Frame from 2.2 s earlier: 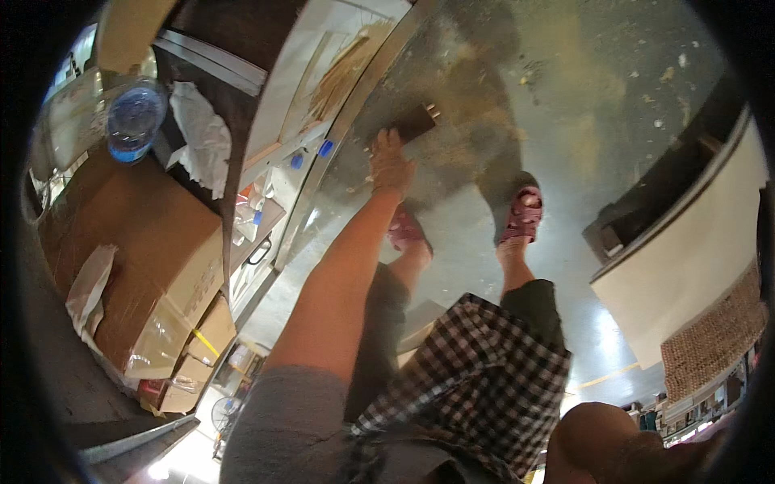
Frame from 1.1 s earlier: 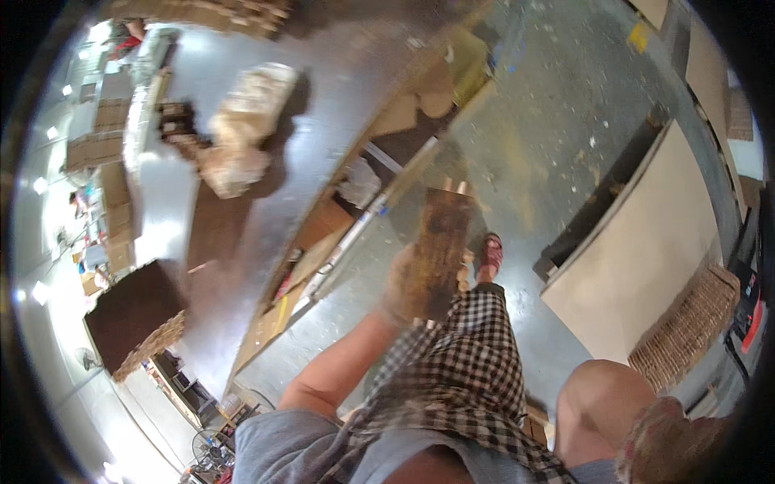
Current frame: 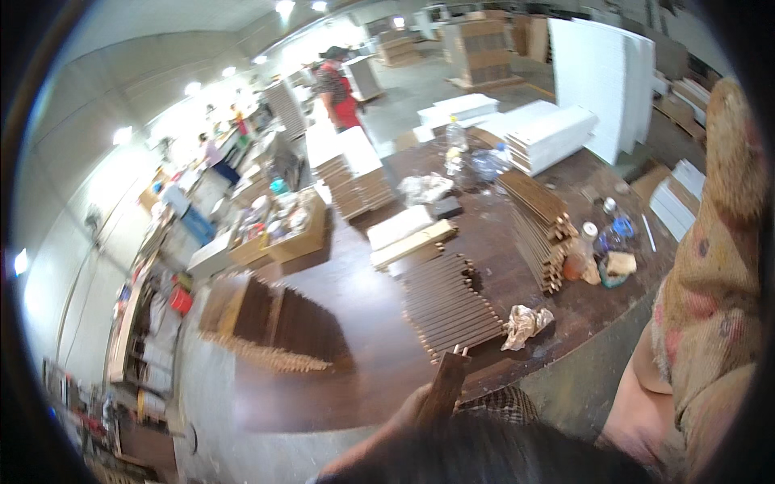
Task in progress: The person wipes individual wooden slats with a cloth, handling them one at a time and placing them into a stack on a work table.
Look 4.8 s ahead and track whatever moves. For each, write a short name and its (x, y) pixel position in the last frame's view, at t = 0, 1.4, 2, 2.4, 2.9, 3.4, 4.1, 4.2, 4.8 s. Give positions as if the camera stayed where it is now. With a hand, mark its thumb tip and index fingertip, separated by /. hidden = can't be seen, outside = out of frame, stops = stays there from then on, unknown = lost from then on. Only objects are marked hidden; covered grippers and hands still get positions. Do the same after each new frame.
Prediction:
dark wooden slat with dowels: (443, 393) (475, 366) (492, 365) (486, 369) (484, 366) (500, 352) stops
crumpled stained white cloth: (526, 325) (526, 325) (526, 325) (526, 325) (522, 321) (507, 366) (566, 330) (548, 339) (537, 350)
left hand: (429, 390)/(455, 385) (486, 388)/(475, 358) (491, 394)/(488, 361) (475, 394)/(471, 372) (481, 395)/(478, 370) (498, 392)/(495, 363) (496, 388)/(493, 358) (494, 393)/(494, 361) (488, 399)/(495, 363)
right hand: (528, 172)/(512, 145) (539, 230)/(520, 204) (527, 358)/(524, 356) (521, 359)/(517, 362) (527, 331)/(537, 314) (498, 383)/(497, 373) (558, 331)/(562, 329) (546, 344)/(549, 340) (501, 384)/(500, 379)

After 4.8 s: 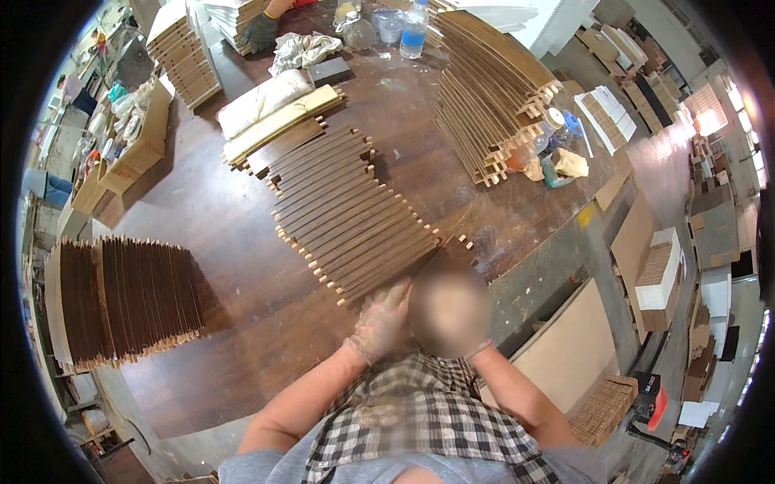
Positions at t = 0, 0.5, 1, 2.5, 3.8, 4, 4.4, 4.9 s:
dark wooden slat with dowels: (424, 283) (433, 279) (437, 284) (394, 281) stops
crumpled stained white cloth: (484, 274) (477, 293) (495, 230) (455, 261) (349, 137) (353, 118) (345, 172) (335, 215)
left hand: (414, 334)/(414, 286) (421, 329)/(414, 282) (420, 326)/(414, 289) (373, 296)/(326, 270) (285, 198)/(268, 178) (279, 192)/(264, 175) (330, 220)/(308, 186) (392, 306)/(350, 251)
right hand: (430, 315)/(426, 308) (455, 301)/(459, 293) (478, 239)/(480, 234) (464, 235)/(453, 242) (360, 140)/(354, 135) (367, 126)/(364, 121) (371, 204)/(365, 189) (369, 248)/(360, 237)

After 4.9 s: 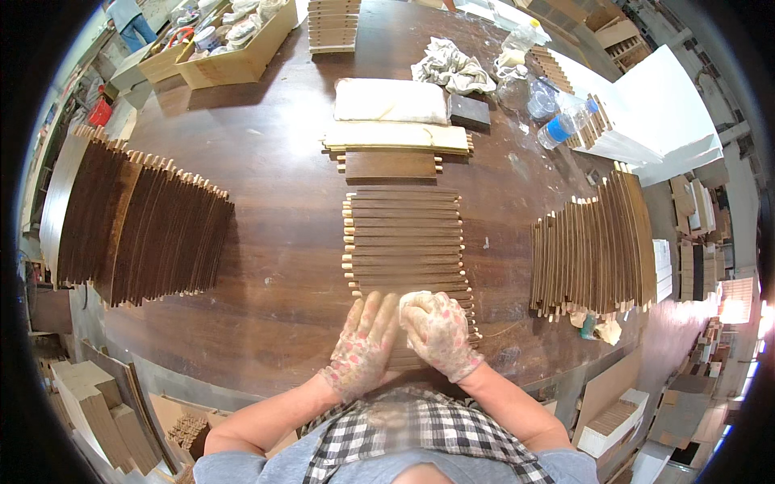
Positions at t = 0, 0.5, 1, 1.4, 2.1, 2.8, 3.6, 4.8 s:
crumpled stained white cloth: (419, 310) (458, 311) (506, 311) (422, 317) (346, 341) (468, 355) (499, 367) (494, 370)
left hand: (402, 374)/(394, 310) (403, 374)/(397, 310) (402, 369)/(395, 307) (394, 356)/(361, 305) (383, 345)/(373, 306) (380, 350)/(360, 303) (376, 346)/(365, 300) (376, 349)/(367, 304)
right hand: (416, 323)/(414, 310) (438, 324)/(436, 315) (499, 305)/(500, 297) (411, 321)/(410, 307) (342, 352)/(343, 346) (455, 363)/(460, 351) (489, 366)/(493, 359) (483, 362)/(485, 358)

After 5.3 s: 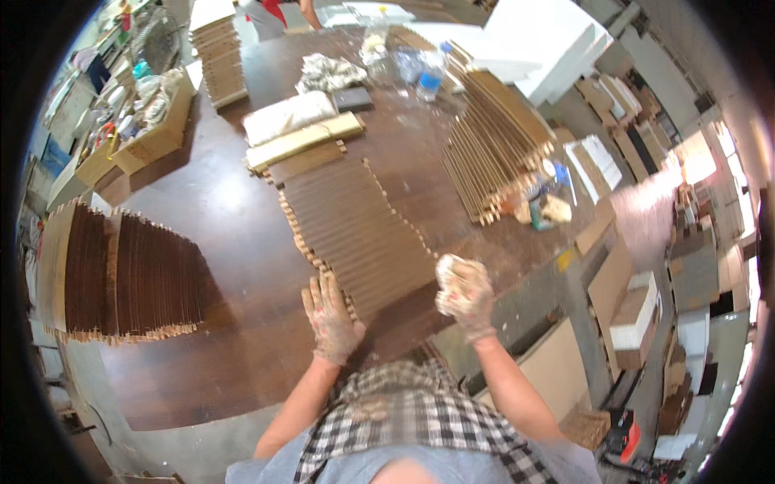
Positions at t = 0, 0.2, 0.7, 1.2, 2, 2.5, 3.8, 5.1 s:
crumpled stained white cloth: (453, 281) (451, 283) (562, 182) (549, 184) (589, 250) (556, 232) (456, 276) (365, 252)
plastic bottle of orange liquid: (529, 189) (529, 189) (529, 189) (526, 196) (548, 231) (530, 219) stops
right hand: (449, 284)/(454, 271) (441, 285)/(445, 274) (561, 178)/(561, 167) (542, 181)/(546, 168) (591, 238)/(594, 231) (558, 222)/(558, 213) (447, 276)/(446, 269) (369, 254)/(360, 237)

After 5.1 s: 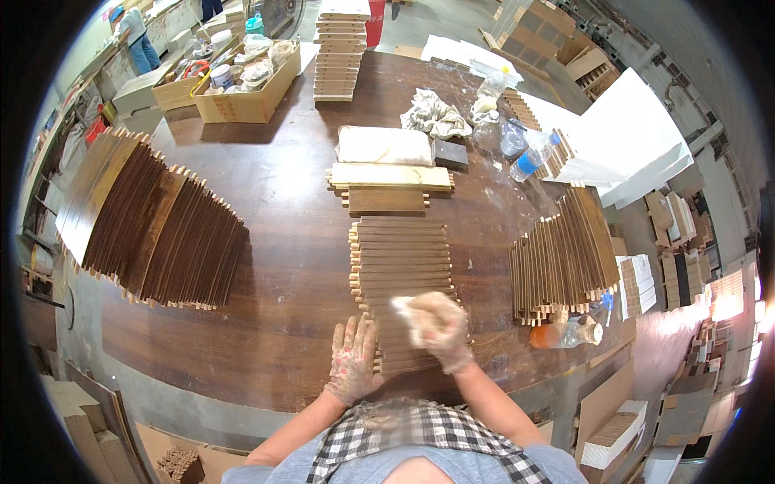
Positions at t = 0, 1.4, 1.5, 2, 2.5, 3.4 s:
crumpled stained white cloth: (412, 317) (462, 384) (478, 377) (486, 354) (497, 363) (502, 358)
left hand: (388, 370)/(370, 322) (386, 378)/(379, 360) (394, 381)/(387, 366) (397, 384)/(391, 371) stops
right hand: (414, 320)/(412, 302) (464, 372)/(464, 363) (481, 364)/(479, 357) (473, 355)/(476, 347) (486, 359)/(492, 350) (499, 351)/(504, 341)

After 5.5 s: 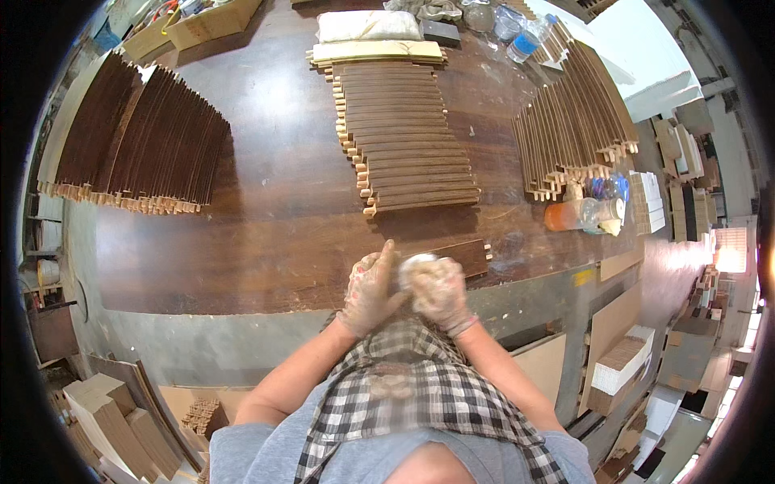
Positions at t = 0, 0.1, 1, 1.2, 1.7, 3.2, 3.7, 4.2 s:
dark wooden slat with dowels: (436, 266) (433, 267) (437, 262) (438, 266) (441, 256) (474, 246) (467, 259) (453, 246)
crumpled stained white cloth: (418, 270) (450, 262) (426, 257) (401, 262) (408, 252) (506, 300) (494, 303) (478, 295)
left hand: (403, 292)/(390, 240) (401, 293)/(389, 239) (478, 289)/(484, 255) (485, 286)/(489, 250) (485, 283)/(490, 252) (473, 221)/(468, 205) (455, 238)/(456, 216) (458, 254)/(441, 206)
right hand: (423, 282)/(420, 274) (446, 275)/(444, 265) (434, 271)/(427, 265) (407, 275)/(398, 271) (409, 262)/(403, 255) (498, 284)/(486, 267) (478, 297)/(478, 284) (460, 285)/(460, 272)

